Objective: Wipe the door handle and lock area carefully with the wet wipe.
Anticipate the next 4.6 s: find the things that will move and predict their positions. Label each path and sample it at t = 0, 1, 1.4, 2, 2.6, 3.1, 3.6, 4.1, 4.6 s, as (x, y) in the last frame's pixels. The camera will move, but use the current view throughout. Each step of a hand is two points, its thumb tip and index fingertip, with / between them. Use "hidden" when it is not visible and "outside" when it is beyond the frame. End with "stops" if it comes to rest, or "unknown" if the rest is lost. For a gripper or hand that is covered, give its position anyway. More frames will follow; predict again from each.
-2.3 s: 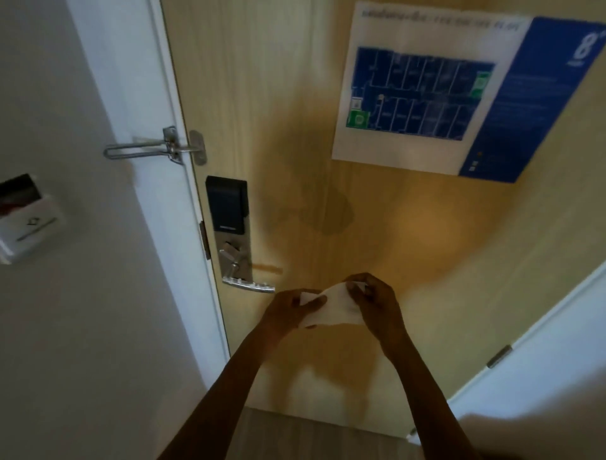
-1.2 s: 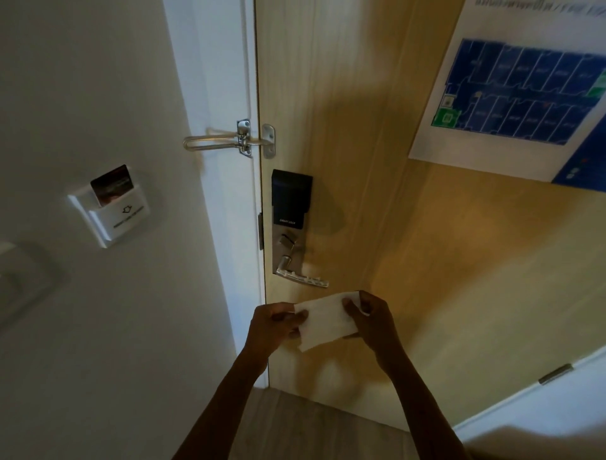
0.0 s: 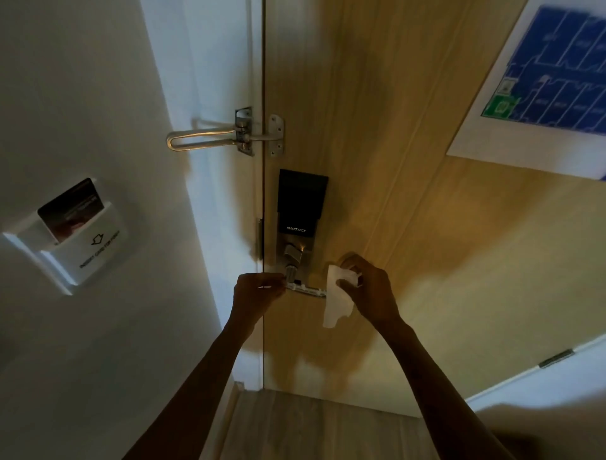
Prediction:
white wet wipe: (338, 295) (334, 308) (332, 306) (333, 308) (330, 307) (350, 314) (342, 307) (349, 301) (343, 305)
right hand: (337, 281)/(340, 267) (334, 294)/(329, 288) (337, 290)/(333, 287) (334, 296)/(329, 289) (332, 301)/(329, 295) (355, 301)/(351, 298) (352, 299)/(346, 288) (365, 297)/(360, 286) (343, 297)/(334, 284)

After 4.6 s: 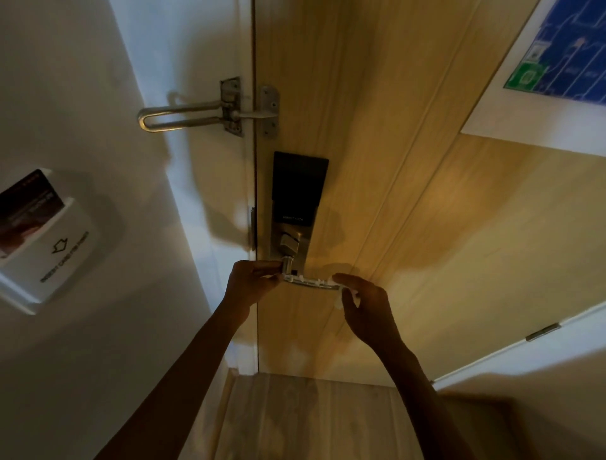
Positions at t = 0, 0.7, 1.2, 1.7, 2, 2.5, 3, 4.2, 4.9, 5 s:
white wet wipe: (345, 295) (345, 286) (354, 268) (354, 262) (351, 278) (346, 275) (345, 277) (335, 279) (327, 281) (338, 279)
right hand: (344, 287)/(334, 274) (333, 291)/(334, 279) (356, 268)/(356, 268) (351, 265)/(353, 258) (342, 278)/(345, 279) (344, 273)/(347, 266) (345, 272)/(343, 276) (327, 275)/(330, 281) (328, 288)/(330, 286) (339, 283)/(342, 281)

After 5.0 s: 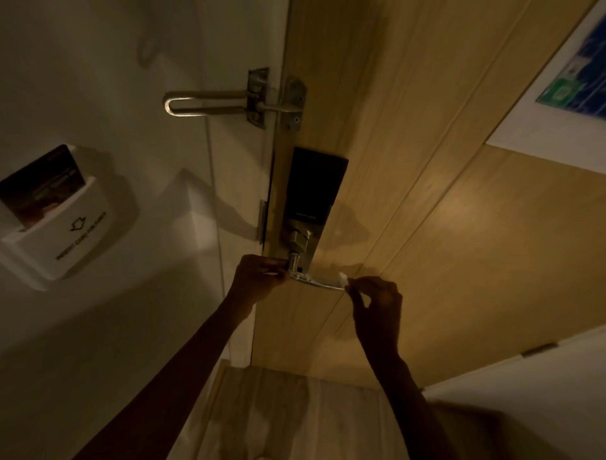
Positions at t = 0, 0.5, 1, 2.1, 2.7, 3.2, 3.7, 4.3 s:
white wet wipe: (345, 281) (335, 287) (344, 284) (328, 277) (310, 276) (338, 283) (327, 281) (335, 304)
left hand: (287, 274)/(288, 262) (284, 270)/(286, 264) (288, 275)/(285, 264) (287, 264)/(284, 258) stops
right hand: (345, 284)/(348, 283) (326, 283)/(327, 282) (336, 280)/(334, 276) (321, 273)/(320, 272) (313, 286)/(311, 274) (339, 283)/(337, 277) (327, 288)/(323, 275) (326, 299)/(327, 289)

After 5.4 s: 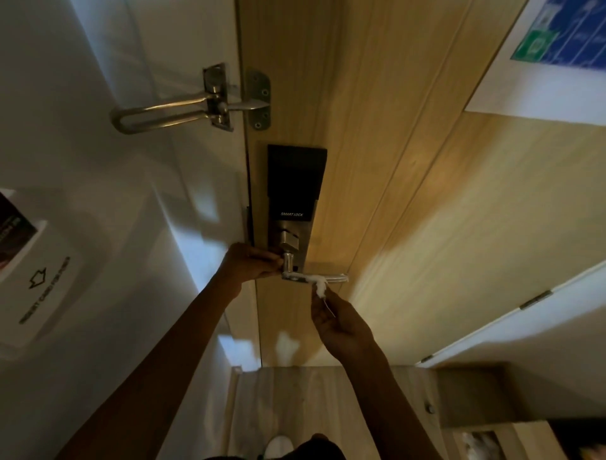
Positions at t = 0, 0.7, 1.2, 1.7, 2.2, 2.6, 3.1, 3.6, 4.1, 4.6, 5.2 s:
white wet wipe: (320, 286) (347, 272) (342, 272) (342, 277) (317, 278) (310, 277) (333, 277) (319, 264) (285, 270) (288, 270) (327, 277)
left hand: (279, 265)/(278, 259) (279, 265)/(279, 258) (279, 266)/(277, 259) (280, 266)/(278, 259) (279, 267)/(277, 259) (279, 267)/(277, 259) (277, 246)/(269, 246) (272, 246)/(268, 244) stops
right hand: (320, 290)/(315, 284) (348, 271)/(355, 256) (337, 284)/(344, 261) (341, 292)/(338, 268) (315, 290)/(313, 273) (308, 286)/(305, 277) (326, 283)/(324, 276) (312, 266)/(312, 264) (283, 290)/(288, 269) (293, 289)/(296, 270) (324, 286)/(326, 271)

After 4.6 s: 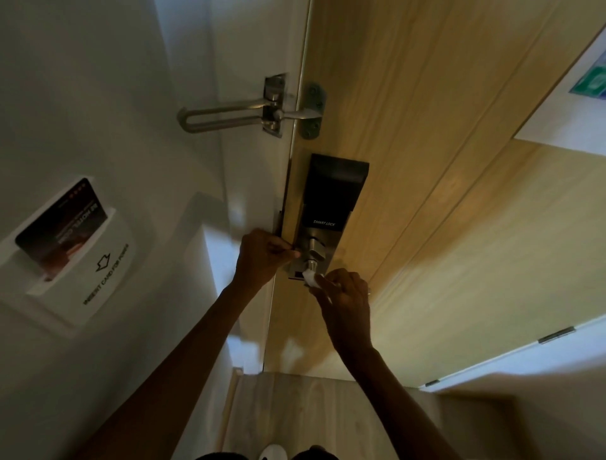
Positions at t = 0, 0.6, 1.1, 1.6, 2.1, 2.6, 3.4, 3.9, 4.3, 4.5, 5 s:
white wet wipe: (311, 278) (350, 289) (344, 275) (322, 279) (326, 275) (313, 274) (297, 257) (315, 276) (324, 278) (325, 278) (366, 286)
right hand: (314, 297)/(319, 278) (346, 297)/(349, 283) (340, 274)/(343, 271) (319, 274)/(320, 279) (323, 274)/(326, 274) (314, 279)/(313, 272) (306, 262)/(305, 263) (318, 287)/(321, 278) (329, 289)/(331, 280) (326, 289)/(328, 284) (365, 298)/(369, 285)

